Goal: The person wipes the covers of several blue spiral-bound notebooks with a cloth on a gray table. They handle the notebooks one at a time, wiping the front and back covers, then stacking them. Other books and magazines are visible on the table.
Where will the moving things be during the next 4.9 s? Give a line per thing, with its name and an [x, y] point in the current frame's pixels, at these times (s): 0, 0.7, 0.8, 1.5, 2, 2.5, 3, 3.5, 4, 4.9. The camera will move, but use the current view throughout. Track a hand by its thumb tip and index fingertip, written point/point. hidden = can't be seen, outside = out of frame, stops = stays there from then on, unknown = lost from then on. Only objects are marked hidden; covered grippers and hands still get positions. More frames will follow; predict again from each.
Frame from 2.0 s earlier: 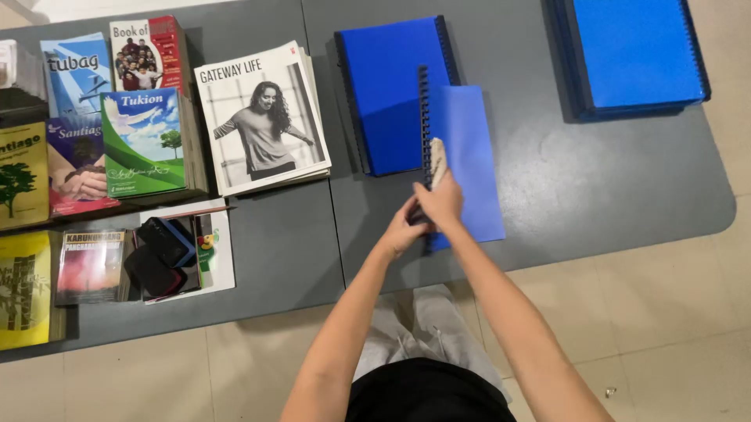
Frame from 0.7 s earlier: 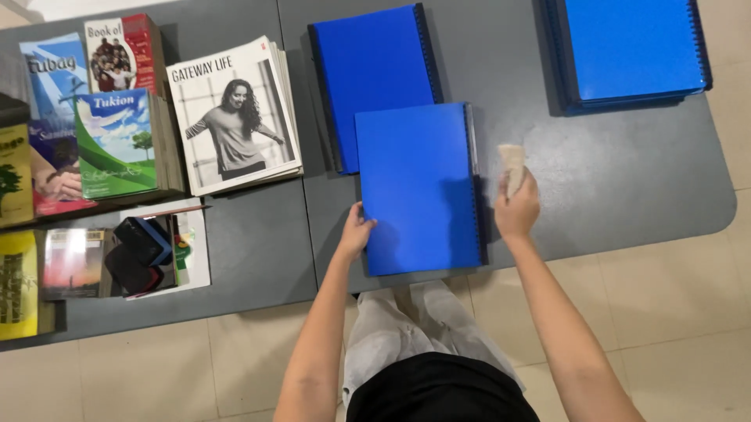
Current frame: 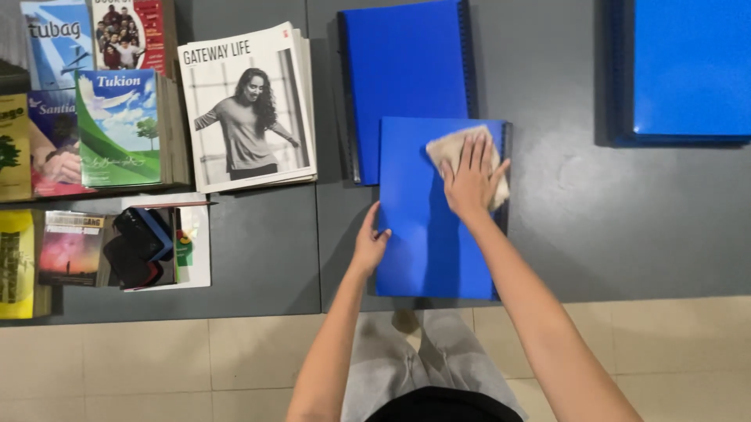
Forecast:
beige cloth: [467, 159] [452, 142] [487, 139] [431, 248] [418, 257] [504, 243] [534, 241] [574, 192] [489, 225] [488, 168]
dark blue spiral notebook: [441, 209] [445, 206] [445, 203] [449, 205] [445, 208] [439, 216] [469, 211] [482, 232] [391, 194] [401, 130]
left hand: [390, 232]/[378, 201] [392, 229]/[381, 199] [392, 226]/[381, 197] [389, 216]/[389, 195] [385, 216]/[385, 195] [395, 231]/[389, 213] [413, 235]/[408, 214] [417, 255]/[415, 232] [351, 234]/[344, 218] [348, 162]/[349, 149]
right hand: [443, 162]/[466, 134] [431, 146]/[440, 119] [460, 139]/[477, 114] [406, 268]/[408, 235] [403, 266]/[406, 240] [487, 235]/[517, 219] [531, 229]/[529, 218] [579, 172]/[565, 166] [477, 225]/[477, 203] [499, 159]/[475, 159]

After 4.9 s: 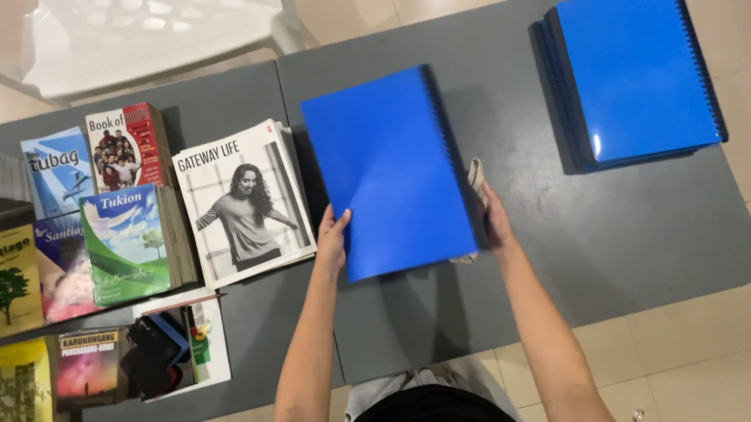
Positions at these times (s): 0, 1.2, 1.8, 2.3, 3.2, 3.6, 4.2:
beige cloth: [476, 193] [516, 200] [511, 179] [493, 177] [463, 178] [461, 178] [467, 181]
dark blue spiral notebook: [391, 173] [445, 203] [434, 180] [380, 162] [385, 154] [385, 155] [392, 157]
left hand: [348, 210]/[347, 198] [396, 217]/[392, 205] [383, 207]/[379, 190] [338, 191]/[331, 175] [353, 182]/[338, 169] [355, 189]/[329, 175] [367, 193]/[333, 177]
right hand: [485, 184]/[463, 187] [494, 210]/[494, 199] [489, 190]/[491, 175] [488, 163]/[495, 158] [448, 176]/[455, 164] [448, 181]/[456, 164] [451, 178]/[464, 172]

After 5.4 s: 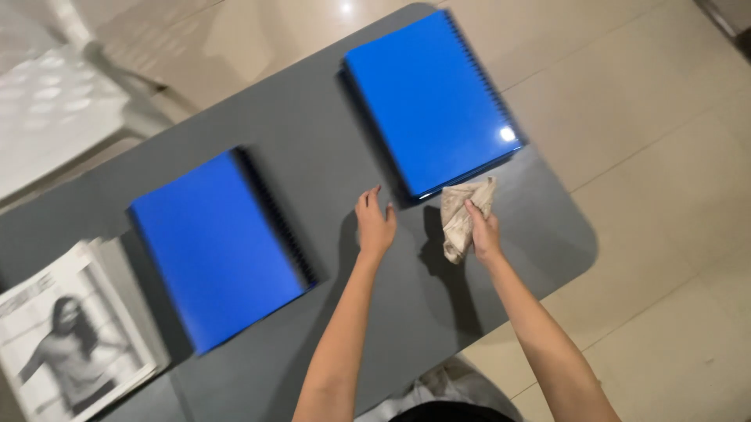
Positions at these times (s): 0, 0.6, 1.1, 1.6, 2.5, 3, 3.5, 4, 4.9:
beige cloth: [464, 216] [449, 173] [442, 190] [443, 241] [392, 380] [410, 332] [374, 242] [388, 262] [415, 315]
blue spiral notebook: [432, 103] [429, 128] [428, 134] [420, 193] [369, 341] [382, 321] [390, 321] [384, 318] [369, 327]
left hand: [389, 206]/[376, 187] [402, 200]/[379, 189] [398, 199]/[372, 190] [391, 254]/[377, 219] [345, 363]/[333, 338] [347, 354]/[325, 327] [353, 357]/[331, 332] [349, 354]/[329, 327] [341, 355]/[319, 329]
right hand: [468, 202]/[463, 198] [453, 171]/[486, 142] [457, 188]/[499, 158] [457, 236]/[487, 208] [407, 374]/[440, 349] [391, 338]/[401, 308] [354, 248]/[358, 224] [370, 281]/[368, 249] [391, 319]/[401, 290]

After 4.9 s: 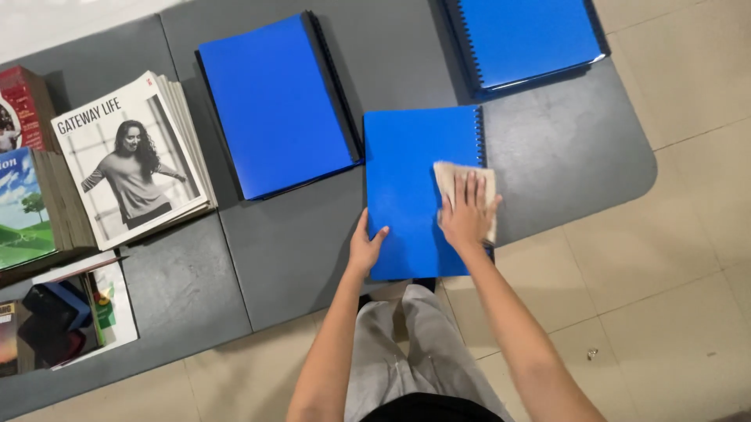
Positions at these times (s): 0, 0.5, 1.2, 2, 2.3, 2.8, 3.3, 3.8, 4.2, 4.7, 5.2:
beige cloth: [466, 198] [419, 186] [542, 166] [453, 232] [490, 171] [445, 204] [500, 139] [446, 223] [516, 213] [465, 204] [491, 153]
blue spiral notebook: [427, 192] [453, 207] [467, 188] [460, 189] [459, 187] [461, 189] [460, 192] [456, 195] [456, 199] [464, 212] [437, 172]
left hand: [388, 227]/[369, 205] [416, 249]/[411, 221] [404, 222]/[408, 219] [408, 220]/[396, 205] [411, 218]/[395, 206] [410, 219]/[398, 205] [415, 219]/[397, 206] [406, 224]/[393, 209] [416, 227]/[404, 212] [440, 248]/[425, 215] [438, 251]/[408, 211]
right hand: [443, 198]/[456, 175] [402, 207]/[427, 181] [519, 186]/[529, 168] [434, 268]/[437, 227] [475, 180]/[486, 156] [435, 222]/[430, 195] [475, 143]/[495, 120] [437, 249]/[430, 218] [491, 212]/[509, 191] [452, 225]/[458, 194] [493, 165]/[481, 161]

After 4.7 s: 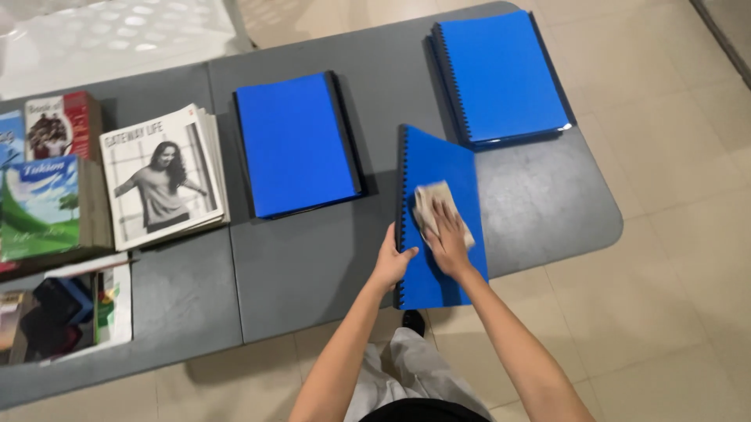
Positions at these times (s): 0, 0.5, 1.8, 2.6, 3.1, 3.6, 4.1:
beige cloth: [441, 215] [469, 177] [425, 214] stops
blue spiral notebook: [439, 219] [417, 183] [291, 165] [273, 137] [284, 136] stops
left hand: [416, 249]/[404, 220] [408, 239]/[385, 206] [243, 172]/[245, 175] [231, 154]/[225, 151] [239, 154]/[233, 151] [238, 152]/[233, 148] [252, 158]/[233, 149]
right hand: [428, 231]/[435, 204] [469, 186]/[460, 185] [338, 171]/[341, 153] [311, 133]/[316, 116] [326, 138]/[339, 121] stops

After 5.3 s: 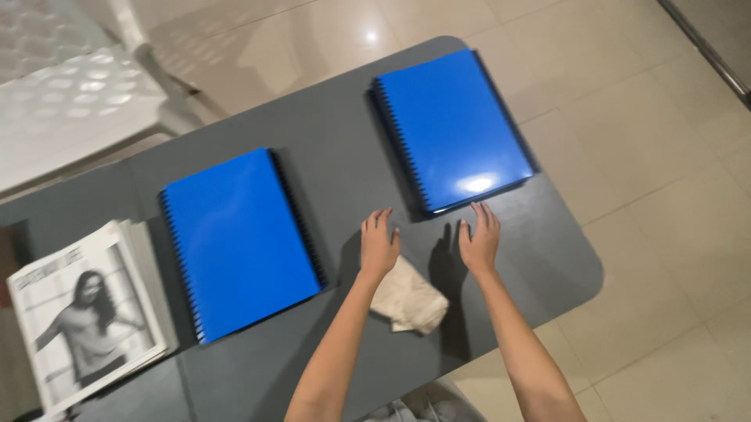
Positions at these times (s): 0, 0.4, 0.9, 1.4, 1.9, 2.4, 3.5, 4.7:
beige cloth: [407, 297] [407, 297] [407, 297] [407, 297] [409, 291] [483, 292] [423, 262] [361, 270]
blue spiral notebook: [453, 129] [453, 129] [456, 134] [448, 146] [359, 167] [356, 264] [390, 279] [388, 278]
left hand: [395, 231]/[388, 209] [420, 204]/[403, 189] [423, 198]/[403, 197] [425, 205]/[413, 188] [338, 242]/[324, 218] [319, 334]/[311, 297] [359, 327]/[326, 304] [361, 327]/[327, 298]
right hand: [464, 221]/[474, 203] [490, 193]/[505, 173] [485, 194]/[507, 176] [481, 212]/[498, 193] [387, 318]/[387, 277] [476, 296]/[488, 284] [399, 270]/[409, 236] [337, 279]/[343, 245]

